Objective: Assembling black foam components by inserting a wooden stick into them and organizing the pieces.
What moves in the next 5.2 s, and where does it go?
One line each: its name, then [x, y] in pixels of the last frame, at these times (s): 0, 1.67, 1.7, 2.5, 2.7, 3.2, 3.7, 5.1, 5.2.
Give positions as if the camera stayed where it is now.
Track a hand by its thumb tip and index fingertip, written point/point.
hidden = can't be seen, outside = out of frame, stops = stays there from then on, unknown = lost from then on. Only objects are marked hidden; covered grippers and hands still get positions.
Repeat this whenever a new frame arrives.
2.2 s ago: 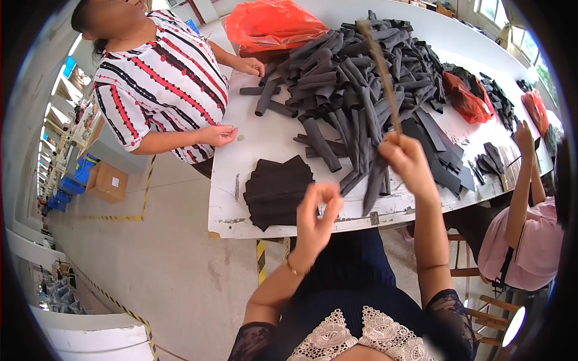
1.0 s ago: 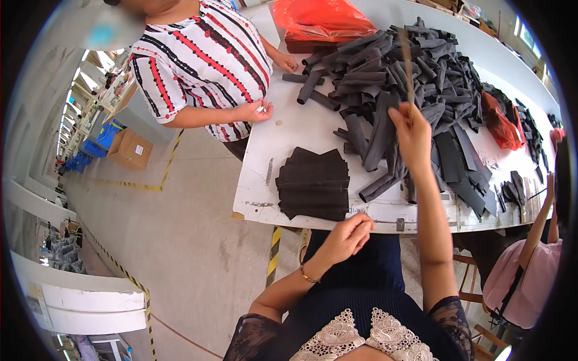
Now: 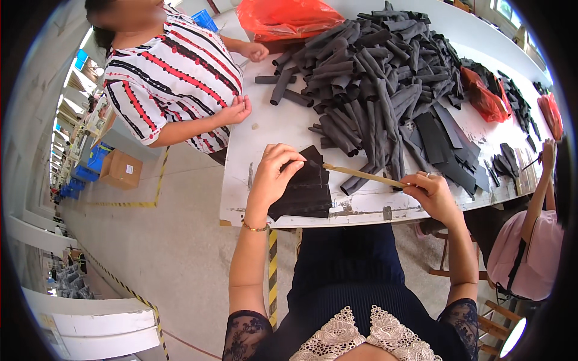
wooden stick: [368, 177] [329, 170] [330, 171] [376, 218] [396, 157] [421, 81] [369, 82] [337, 98] [351, 139]
black foam sleeve: [298, 164] [326, 175] [327, 176] [325, 174] [339, 176] [381, 167] [377, 176] hidden hidden
left hand: [302, 163]/[300, 160] [322, 168]/[335, 168] [322, 168]/[335, 168] [304, 138]/[318, 139] [311, 140]/[326, 142] [375, 184]/[378, 195] [375, 169]/[370, 160] [313, 172]/[311, 166] [310, 170]/[308, 167]
right hand: [408, 191]/[405, 183] [351, 209]/[353, 191] [352, 210]/[354, 193] [396, 246]/[403, 247] [361, 204]/[366, 200] [396, 139]/[397, 143] [379, 140]/[379, 146] [376, 128]/[375, 120] [393, 159]/[389, 150]

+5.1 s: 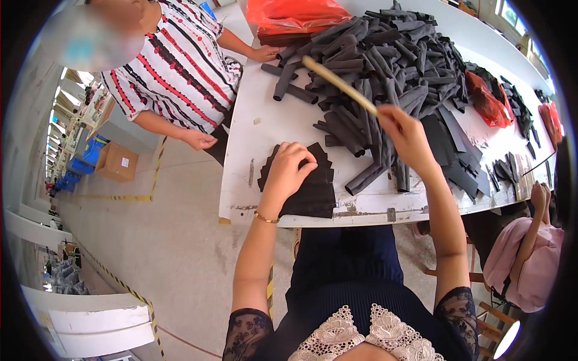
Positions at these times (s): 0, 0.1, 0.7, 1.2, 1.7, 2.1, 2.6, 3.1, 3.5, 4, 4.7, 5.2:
wooden stick: [344, 88] [357, 131] [352, 170] [338, 166] [343, 178] [352, 206] [370, 202] [394, 228] [402, 195] [397, 109] [397, 98] [335, 91]
black foam sleeve: [302, 161] [302, 161] [343, 162] [340, 165] [342, 174] [332, 176] [357, 172] [346, 176] [352, 186] [374, 175] [366, 162] [333, 113]
left hand: [315, 165]/[312, 159] [312, 163]/[310, 160] [362, 175]/[361, 171] [336, 160]/[349, 160] [333, 162]/[345, 161] [316, 142]/[329, 148] [344, 156]/[365, 155] [313, 133]/[328, 140] [320, 138]/[334, 147] [368, 170]/[367, 170] [374, 184]/[378, 187] [315, 167]/[314, 160]
right hand: [384, 121]/[383, 113] [400, 154]/[397, 145] [383, 183]/[379, 172] [366, 198]/[368, 180] [364, 214]/[366, 201] [376, 241]/[375, 234] [393, 236]/[392, 233] [416, 255]/[423, 258] [371, 219]/[373, 216] [389, 167]/[390, 156] [375, 146]/[377, 150] [371, 117]/[371, 115]

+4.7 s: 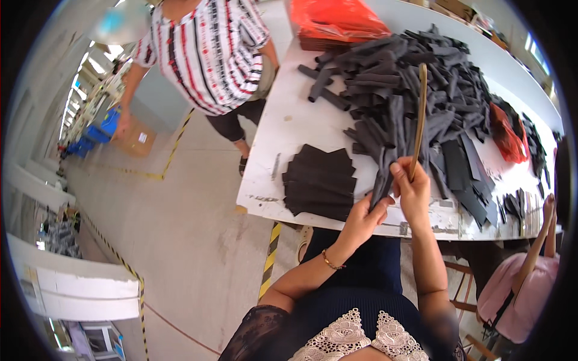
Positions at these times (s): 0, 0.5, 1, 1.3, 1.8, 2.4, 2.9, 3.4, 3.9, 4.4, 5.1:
wooden stick: [421, 122] [363, 105] [394, 195] [389, 192] [390, 190] [363, 183] [349, 189] [365, 220] [367, 218] [391, 238] [425, 124]
black foam sleeve: [383, 179] [358, 126] stops
black foam sleeve: hidden [327, 162] [330, 163] [330, 161] [331, 162] [363, 183] [350, 189] [350, 190] [349, 179] [355, 188] [383, 193]
left hand: [387, 200]/[390, 204] [334, 176]/[333, 169] [340, 172]/[339, 168] [340, 175]/[339, 169] [339, 173]/[338, 169] [381, 217]/[382, 212] [348, 179]/[357, 178] [349, 157]/[359, 159] [348, 155]/[359, 168] [321, 141]/[336, 151] [385, 188]/[383, 181]
right hand: [394, 165]/[395, 169] [394, 136]/[394, 133] [429, 212]/[428, 206] [424, 210]/[423, 203] [425, 209]/[424, 202] [395, 213]/[392, 198] [370, 225]/[374, 214] [387, 261]/[390, 257] [384, 256]/[387, 253] [401, 263]/[410, 261] [396, 184]/[398, 167]

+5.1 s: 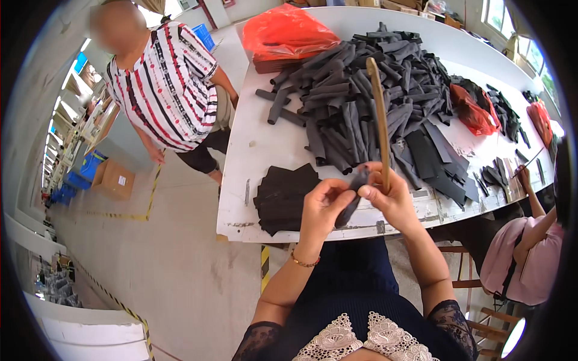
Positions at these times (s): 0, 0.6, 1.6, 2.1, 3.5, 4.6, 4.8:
wooden stick: [381, 125] [345, 146] [367, 189] [337, 186] [390, 186] [329, 122] [353, 124]
black foam sleeve: [351, 199] [340, 200] hidden hidden hidden hidden hidden
black foam sleeve: [291, 180] [291, 180] [298, 179] [326, 182] [332, 195] [350, 200] [340, 194]
left hand: [352, 193]/[349, 187] [325, 176]/[331, 172] [303, 170]/[303, 168] [339, 188]/[339, 184] [283, 154]/[302, 155] [337, 189]/[331, 182] [330, 186]/[322, 176]
right hand: [361, 188]/[362, 172] [352, 197]/[356, 198] [403, 205]/[400, 196] [367, 200]/[363, 188] [362, 229]/[367, 222] [336, 174]/[341, 175] [344, 182]/[347, 184]

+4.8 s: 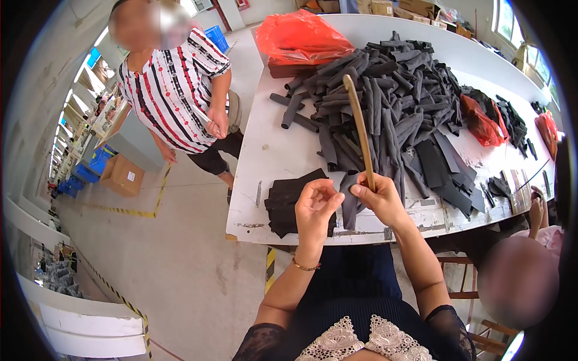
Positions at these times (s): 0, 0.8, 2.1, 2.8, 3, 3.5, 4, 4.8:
wooden stick: [362, 132] [335, 88] [328, 187] [325, 204] [335, 228] [374, 226] [334, 185] [409, 84]
black foam sleeve: [349, 200] [350, 155] [336, 154] stops
black foam sleeve: [300, 183] [300, 183] [329, 188] [320, 202] [310, 205] [322, 194] [345, 200] [375, 158]
left hand: [339, 192]/[332, 183] [303, 185]/[303, 183] [352, 209]/[345, 194] [312, 185]/[323, 184] [302, 171]/[312, 172] [288, 158]/[306, 163] [354, 195]/[360, 189] [374, 257]/[374, 270]
right hand: [353, 188]/[355, 190] [355, 128]/[358, 124] [364, 217]/[358, 202] [348, 240]/[349, 233] [361, 261]/[364, 261] [383, 251]/[391, 246] [364, 199]/[362, 196] [397, 121]/[397, 139]

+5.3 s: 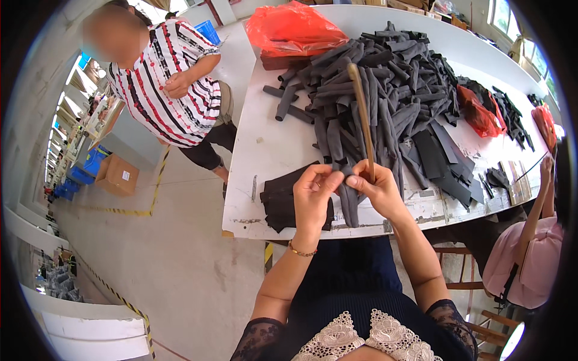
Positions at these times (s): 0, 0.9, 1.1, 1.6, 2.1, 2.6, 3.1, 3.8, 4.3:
wooden stick: [364, 122] [342, 151] [363, 169] [335, 177] [315, 183] [326, 213] [340, 214] [350, 181] [398, 140]
black foam sleeve: [289, 180] [289, 180] [305, 171] [331, 177] [305, 196] [285, 204] [316, 196] [330, 212] [366, 196]
left hand: [338, 173]/[334, 170] [312, 167]/[308, 163] [304, 162]/[303, 161] [338, 179]/[338, 177] [313, 180]/[326, 178] [295, 167]/[306, 170] [301, 178]/[326, 171] [315, 166]/[327, 176] [355, 190]/[356, 191]
right hand: [350, 179]/[354, 183] [385, 171]/[383, 163] [403, 180]/[400, 173] [370, 191]/[365, 177] [347, 218]/[344, 199] [351, 244]/[353, 240] [365, 247]/[365, 246] [349, 229]/[352, 225] [369, 193]/[373, 193]

